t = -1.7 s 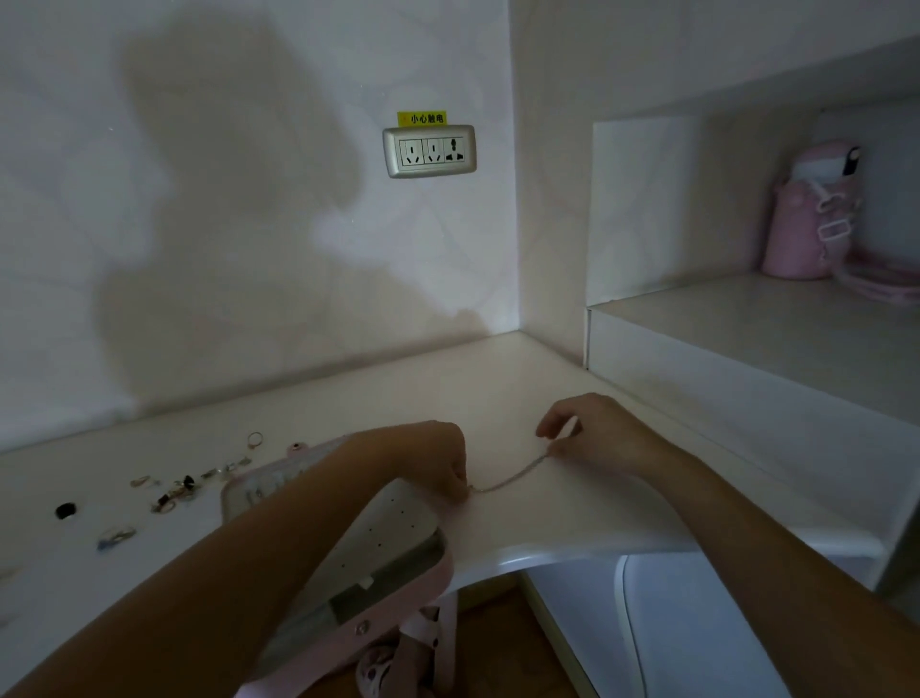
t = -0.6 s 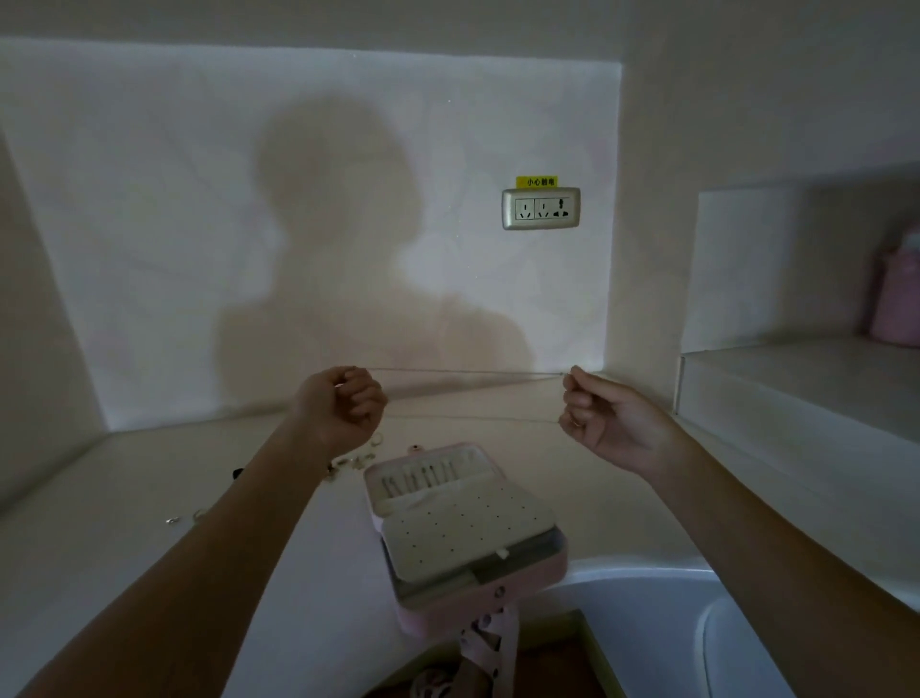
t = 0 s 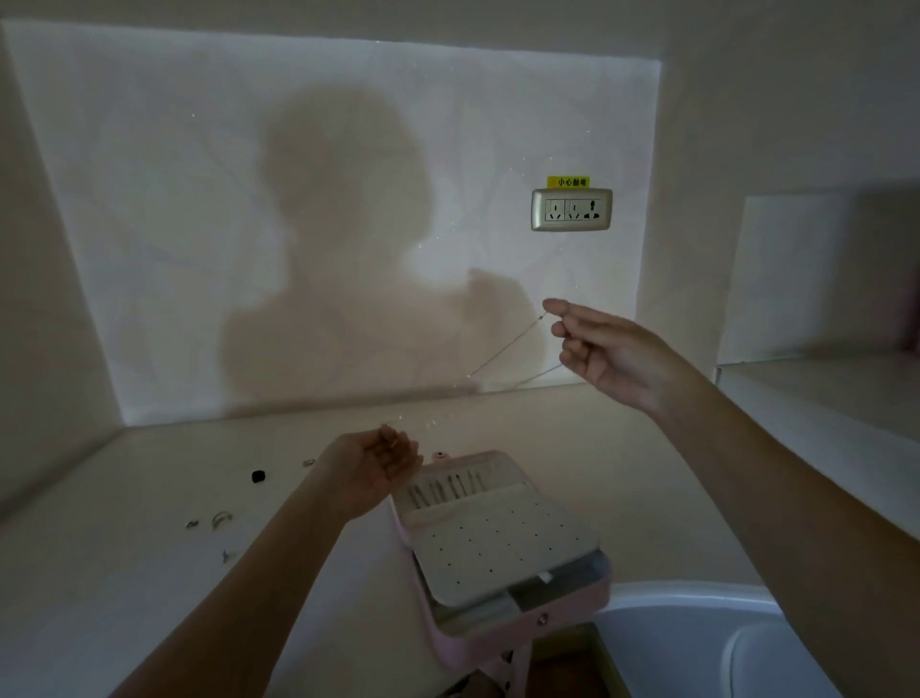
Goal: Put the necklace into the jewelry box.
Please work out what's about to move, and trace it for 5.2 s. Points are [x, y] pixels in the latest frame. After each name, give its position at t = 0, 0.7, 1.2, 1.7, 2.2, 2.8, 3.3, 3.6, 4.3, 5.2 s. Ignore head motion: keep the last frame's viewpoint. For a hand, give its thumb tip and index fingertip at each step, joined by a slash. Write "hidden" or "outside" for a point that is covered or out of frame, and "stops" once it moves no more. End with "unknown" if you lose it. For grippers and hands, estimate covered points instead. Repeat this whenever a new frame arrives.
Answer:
thin chain necklace: [482, 374] [488, 391] [500, 350] [497, 344] [510, 385] [493, 362] [491, 406] [492, 398] [505, 418] [504, 441]
left hand: [393, 439]/[395, 437] [491, 491]/[467, 507] [485, 481]/[462, 479] [478, 494]/[459, 488] [477, 496]/[460, 488] [479, 496]/[461, 486] [488, 492]/[472, 486] [486, 479]/[468, 485] stops
right hand: [559, 322]/[542, 307] [477, 318]/[468, 318] [485, 250]/[476, 248] [508, 261]/[491, 265] [517, 306]/[508, 297] [500, 278]/[491, 262] [502, 342]/[494, 331] [509, 359]/[501, 353] [515, 372]/[506, 367] [511, 417]/[500, 412]

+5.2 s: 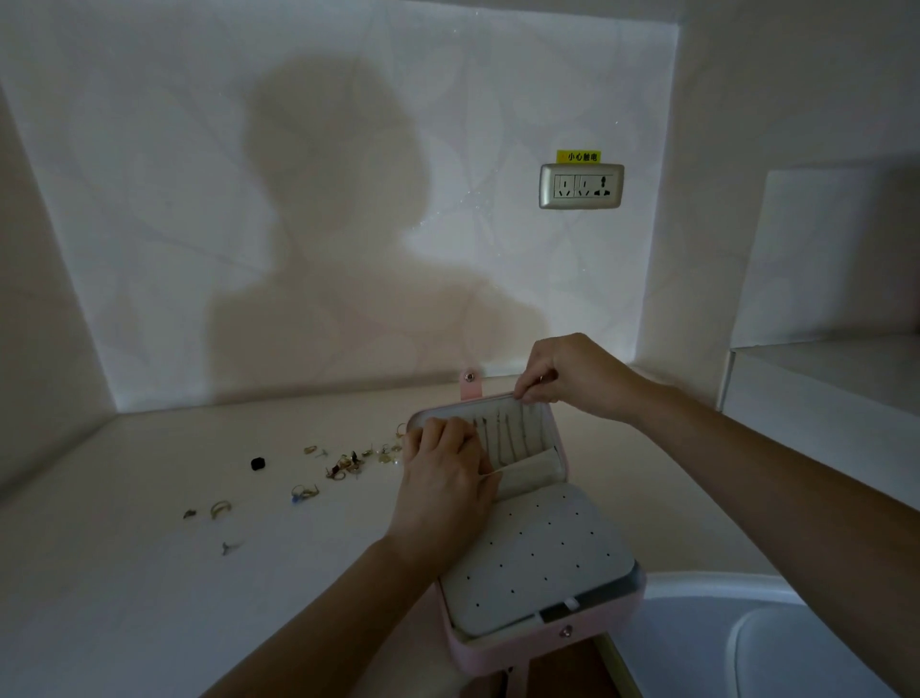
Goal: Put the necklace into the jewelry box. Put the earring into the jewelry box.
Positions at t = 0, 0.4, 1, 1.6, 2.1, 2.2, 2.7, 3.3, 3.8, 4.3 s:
thin chain necklace: [532, 427] [529, 430] [523, 427] [515, 418] stops
pink jewelry box: [530, 537] [531, 538] [532, 537] [531, 537] [526, 508] [529, 495] [549, 487] [508, 503] [511, 529] [515, 532]
left hand: [497, 465]/[474, 468] [496, 467]/[476, 467] [497, 466]/[476, 468] [497, 466]/[476, 467] [467, 448]/[450, 402] [457, 448]/[422, 397] [448, 474]/[451, 455] [358, 458]/[356, 448] [419, 453]/[424, 443] [432, 456]/[455, 456]
right hand: [524, 401]/[512, 396] [518, 399]/[516, 401] [514, 403]/[530, 394] [518, 398]/[518, 388] [524, 405]/[513, 389] [534, 400]/[520, 383] [542, 409]/[529, 390] [516, 421]/[506, 405] [544, 459]/[533, 431] [564, 580]/[496, 483]

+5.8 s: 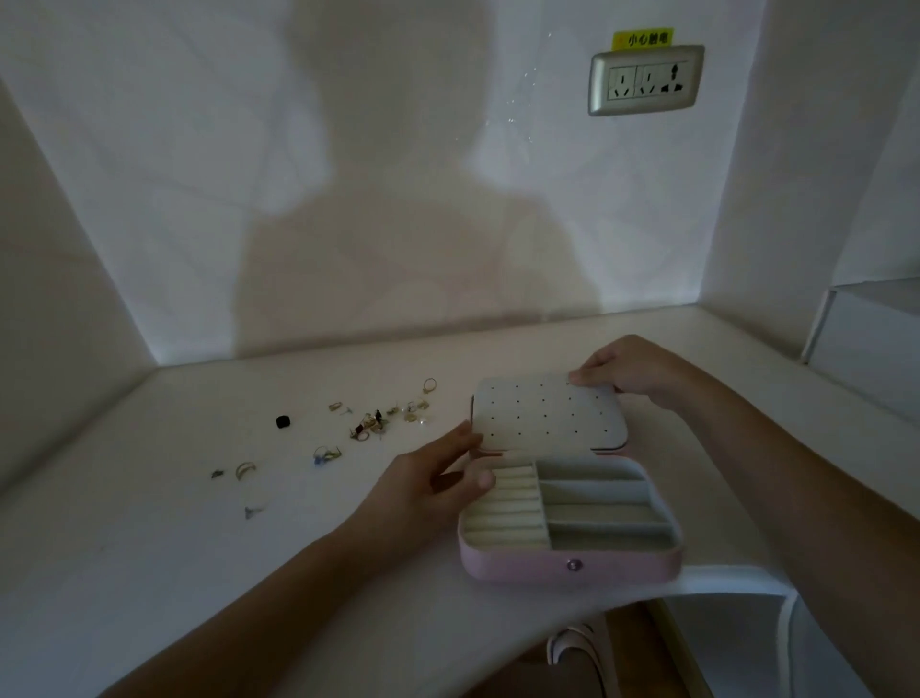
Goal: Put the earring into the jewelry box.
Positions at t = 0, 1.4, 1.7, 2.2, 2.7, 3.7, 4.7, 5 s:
pink jewelry box: [563, 486] [539, 439] stops
black square earring: [378, 416] [377, 422] [380, 385] [446, 366] [445, 364] [509, 422] stops
black square earring: [283, 422] [283, 422] [283, 422] [283, 422] [283, 422] [283, 422] [283, 422] [325, 416]
left hand: [491, 475]/[487, 427] [379, 415]/[376, 418] [383, 384]/[378, 387] [437, 370]/[442, 379] [444, 375]/[447, 381] [474, 429]/[493, 423] [367, 375]/[384, 372] [277, 408]/[284, 402]
right hand: [565, 382]/[577, 385] [511, 359]/[515, 373] [494, 356]/[492, 343] [445, 374]/[431, 364] [448, 367]/[438, 361] [505, 421]/[500, 419] [477, 376]/[492, 385] [482, 379]/[490, 382]

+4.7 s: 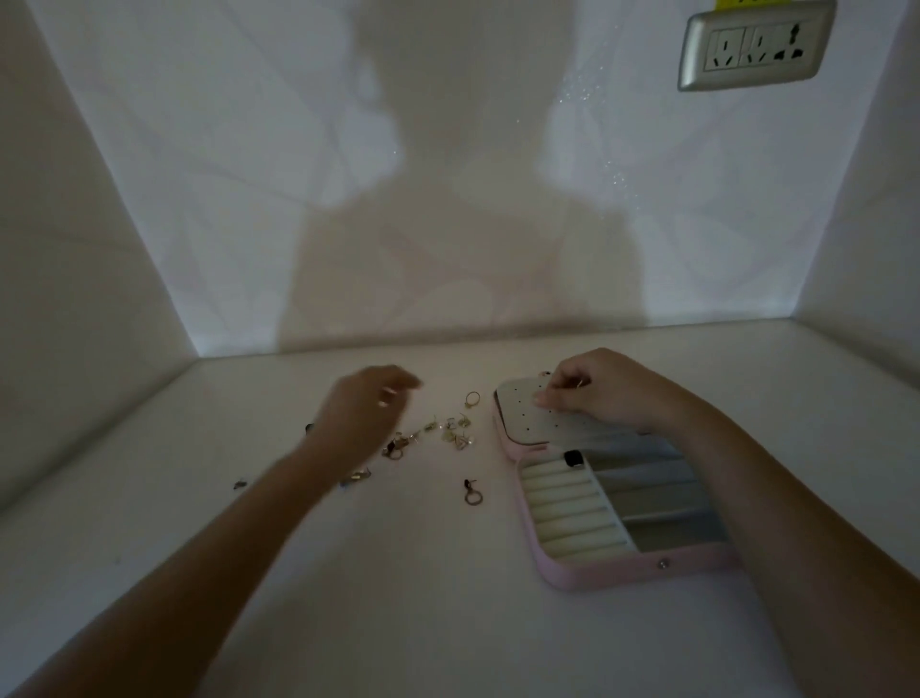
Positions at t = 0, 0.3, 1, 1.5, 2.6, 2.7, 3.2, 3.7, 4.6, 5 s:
black square earring: [309, 429] [356, 429] [499, 429] [571, 473] [556, 461] [559, 461] [555, 462] [541, 461] stops
gold dangling earring: [361, 475] [361, 475] [361, 475] [361, 475] [361, 475] [361, 475] [361, 475] [361, 475] [415, 428] [481, 396]
left hand: [404, 388]/[423, 384] [308, 414]/[317, 406] [495, 427]/[505, 407] [572, 465]/[569, 446] [561, 445]/[539, 438] [566, 445]/[537, 438] [563, 440]/[543, 441] [363, 444]/[371, 440] [410, 415]/[426, 424] [478, 396]/[494, 408]
right hand: [530, 398]/[547, 408] [534, 400]/[543, 404] [538, 398]/[543, 403] [546, 404]/[548, 407] [554, 424]/[539, 412] [556, 430]/[538, 414] [549, 412]/[539, 411] [501, 425]/[485, 401] [502, 419]/[482, 406] [480, 409]/[472, 384]

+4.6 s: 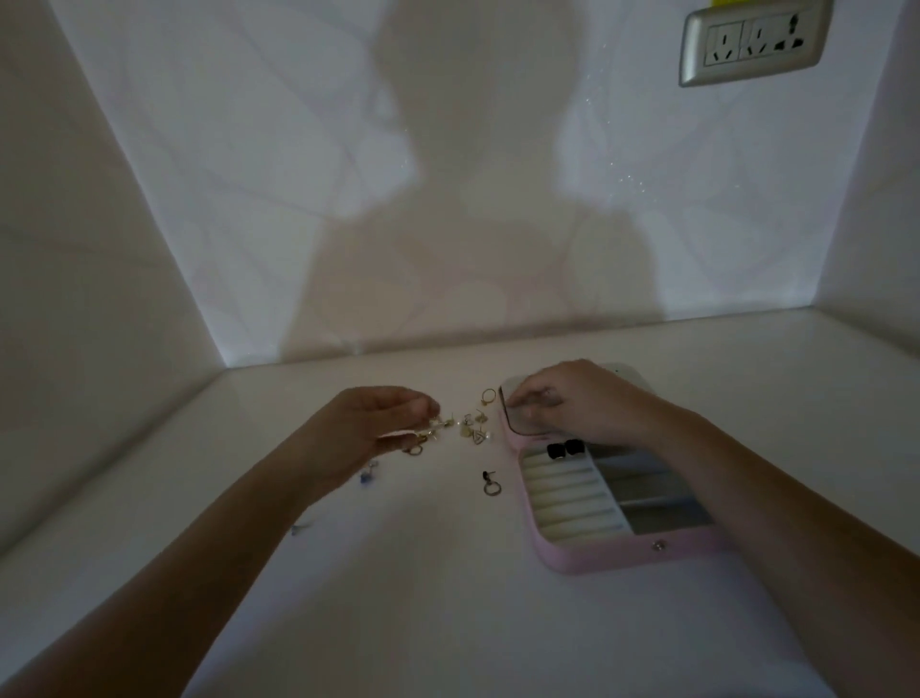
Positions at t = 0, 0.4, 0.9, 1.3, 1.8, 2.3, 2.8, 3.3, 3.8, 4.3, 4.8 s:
gold dangling earring: [433, 419] [495, 385] [502, 380] [518, 386] [572, 448] [601, 494] [598, 461] [586, 465] stops
left hand: [428, 407]/[444, 415] [493, 385]/[509, 397] [501, 374]/[513, 386] [525, 388]/[518, 385] [577, 441]/[568, 445] [601, 485]/[595, 484] [594, 450]/[593, 456] [580, 462]/[550, 448] [583, 461]/[555, 450] [590, 457]/[548, 453] [582, 453]/[556, 452]
right hand: [517, 411]/[498, 399] [495, 396]/[486, 374] [496, 387]/[505, 381] [509, 388]/[506, 391] [555, 375]/[548, 387] [565, 394]/[554, 401] [568, 397]/[555, 403] stops

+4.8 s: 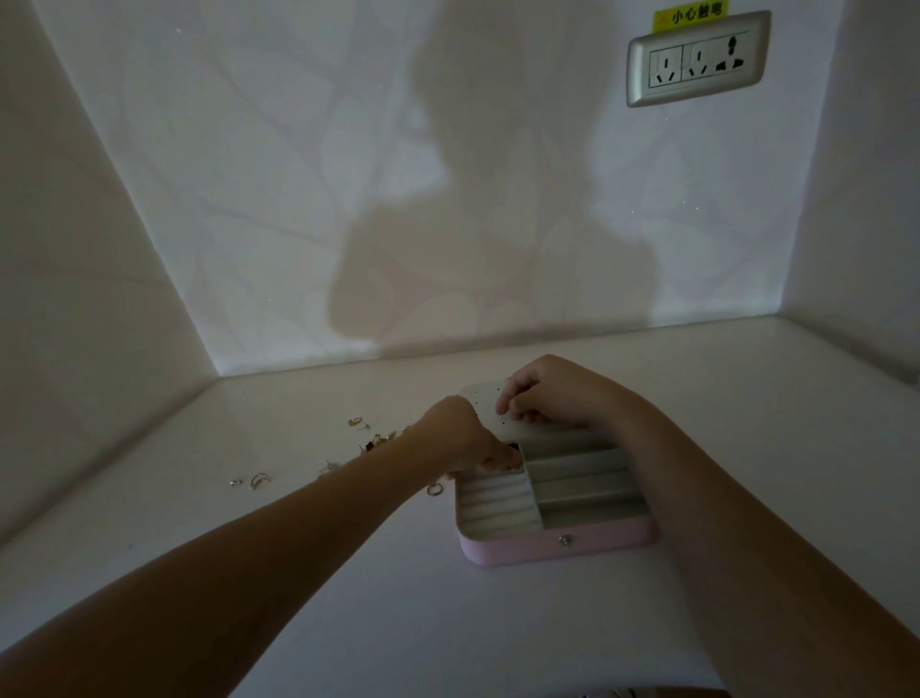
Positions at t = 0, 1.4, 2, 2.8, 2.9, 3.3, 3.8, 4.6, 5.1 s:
small stud earring: [236, 482] hidden hidden [361, 380] [374, 383] [412, 383] [433, 383] [450, 418] [464, 428]
left hand: [518, 456]/[493, 455] [282, 485]/[292, 443] [348, 447]/[360, 432] [367, 374]/[371, 379] [384, 377]/[387, 380] [429, 389]/[436, 390] [438, 401]/[448, 391] [450, 416]/[456, 424] [469, 428]/[471, 429]
right hand: [515, 404]/[498, 415] [495, 407]/[479, 392] [496, 407]/[478, 391] [489, 390]/[470, 389] [468, 382]/[447, 381] [407, 400]/[403, 383] [435, 382]/[439, 387] [476, 370]/[467, 379] [497, 395]/[486, 401]

